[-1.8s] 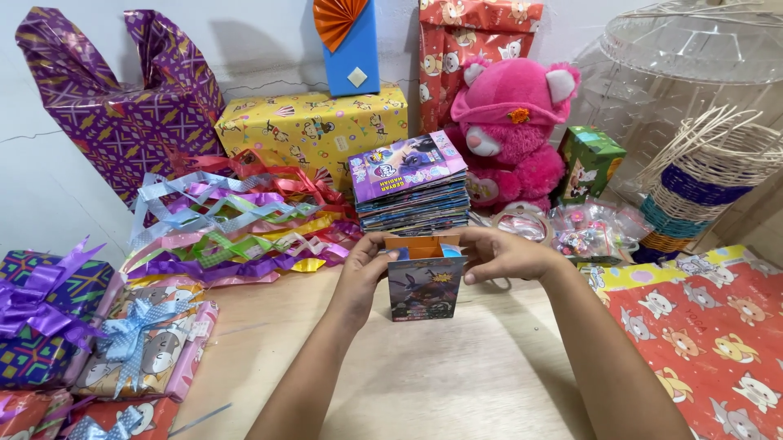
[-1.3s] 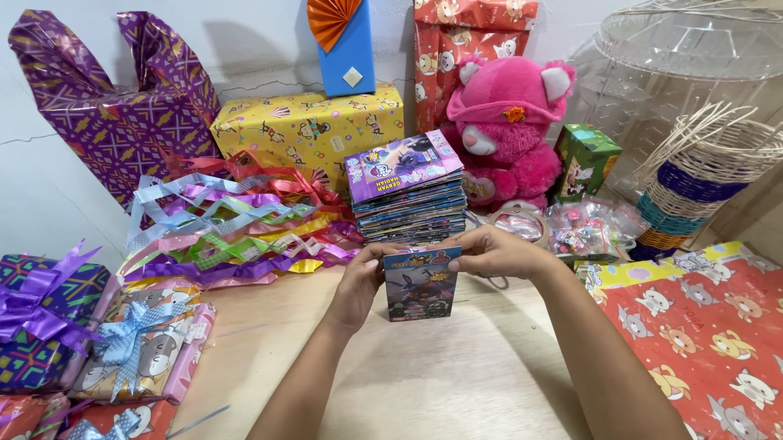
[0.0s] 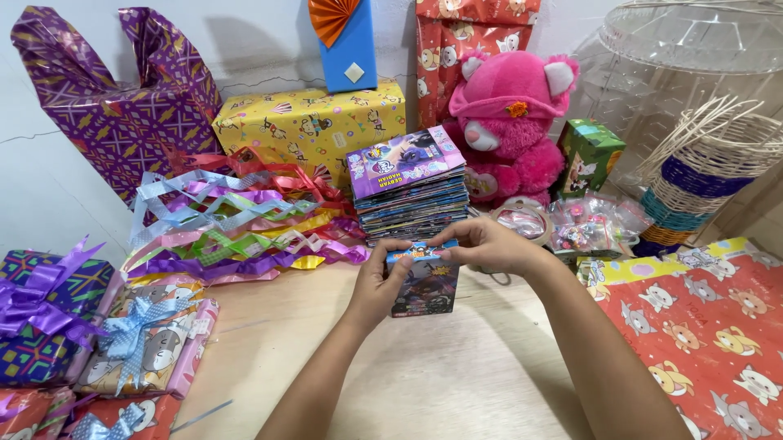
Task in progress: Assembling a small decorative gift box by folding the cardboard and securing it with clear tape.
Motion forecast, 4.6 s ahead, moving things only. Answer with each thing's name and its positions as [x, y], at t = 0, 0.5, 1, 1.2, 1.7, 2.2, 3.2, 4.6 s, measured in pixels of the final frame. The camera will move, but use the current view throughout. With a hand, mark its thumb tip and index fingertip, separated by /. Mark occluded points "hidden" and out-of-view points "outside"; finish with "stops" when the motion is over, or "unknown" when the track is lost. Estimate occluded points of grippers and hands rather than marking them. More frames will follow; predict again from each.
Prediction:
small blue printed cardboard box: [423, 281] [424, 284] [424, 284] [421, 279] [339, 267] [323, 263] stops
roll of clear tape: [522, 221] [522, 221] [522, 221] [522, 221] [518, 217] [518, 218] [425, 283] [417, 308]
left hand: [409, 260]/[410, 248] [414, 266]/[415, 252] [413, 265]/[414, 252] [406, 270]/[404, 241] [330, 265]/[327, 230] [314, 264]/[299, 220] [418, 285]/[402, 253] [416, 272]/[418, 274]
right hand: [448, 259]/[435, 246] [433, 265]/[428, 255] [433, 266]/[426, 252] [442, 266]/[424, 243] [506, 240]/[498, 232] [512, 241]/[510, 239] [432, 292]/[427, 291] [419, 323]/[411, 303]

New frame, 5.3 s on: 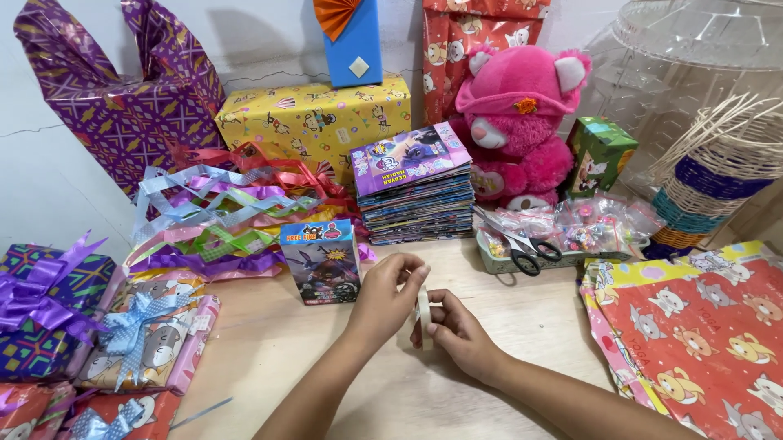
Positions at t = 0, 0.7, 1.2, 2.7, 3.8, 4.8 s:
black-handled scissors: [517, 244] [517, 244] [517, 244] [521, 242] [509, 271] [479, 279]
left hand: [424, 268]/[425, 271] [422, 269]/[429, 281] [424, 273]/[432, 276] [423, 295]/[425, 271] [424, 289]/[427, 273] [424, 297]/[427, 275]
right hand: [429, 325]/[420, 306] [428, 328]/[419, 309] [430, 323]/[421, 303] [493, 260]/[480, 250] [542, 284]/[498, 269] [507, 299]/[476, 278]

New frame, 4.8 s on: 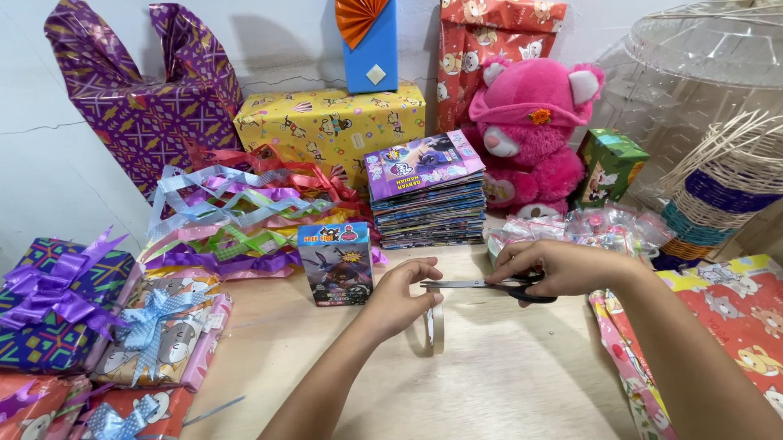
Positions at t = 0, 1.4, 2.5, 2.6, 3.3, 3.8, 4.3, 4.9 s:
small blue printed cardboard box: [336, 265] [336, 265] [342, 265] [347, 268] [428, 292] [436, 296] stops
roll of clear tape: [436, 323] [432, 317] [513, 229] [513, 231] [521, 233] stops
black-handled scissors: [497, 285] [545, 242] [568, 248] stops
left hand: [435, 302]/[439, 280] [438, 300]/[436, 264] [324, 227]/[300, 216] [329, 231]/[304, 218] [413, 255]/[391, 232] [427, 259]/[414, 234] [428, 260]/[425, 241] [429, 262]/[427, 243]
right hand: [519, 305]/[488, 284] [560, 257]/[553, 250] [529, 263]/[517, 244] [519, 262]/[511, 238] [432, 246]/[427, 251] [437, 251]/[434, 252] [439, 247]/[434, 251] [437, 254]/[426, 241]

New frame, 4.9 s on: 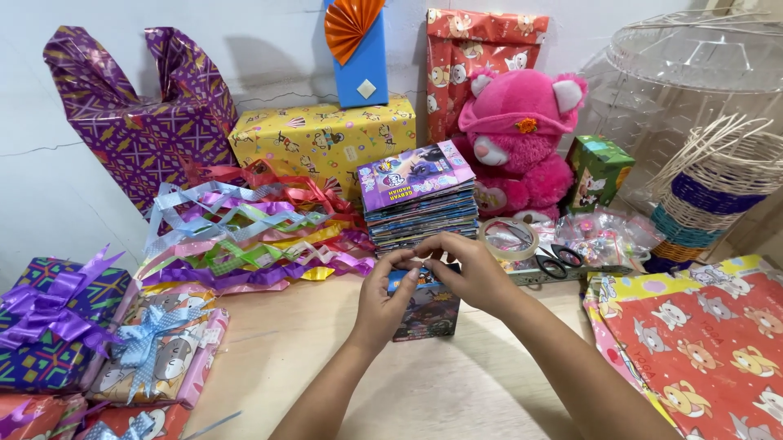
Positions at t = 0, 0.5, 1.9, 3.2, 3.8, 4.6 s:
left hand: [417, 271]/[415, 252] [427, 281]/[416, 248] [425, 279]/[414, 246] [406, 268]/[408, 253] [405, 284]/[409, 256] [407, 282]/[408, 269]
right hand: [426, 263]/[414, 250] [428, 264]/[421, 255] [415, 269]/[413, 267] [419, 269]/[428, 264] [436, 257]/[418, 262] [432, 264]/[418, 268]

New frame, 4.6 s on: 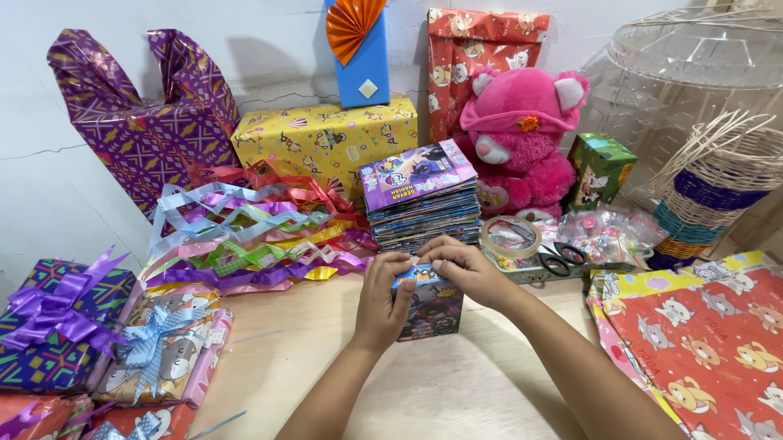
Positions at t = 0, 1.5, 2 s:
left hand: [410, 282]/[411, 269] [408, 272]/[406, 252] [400, 278]/[393, 244]
right hand: [435, 264]/[421, 268] [435, 272]/[431, 267] [443, 277]/[454, 232]

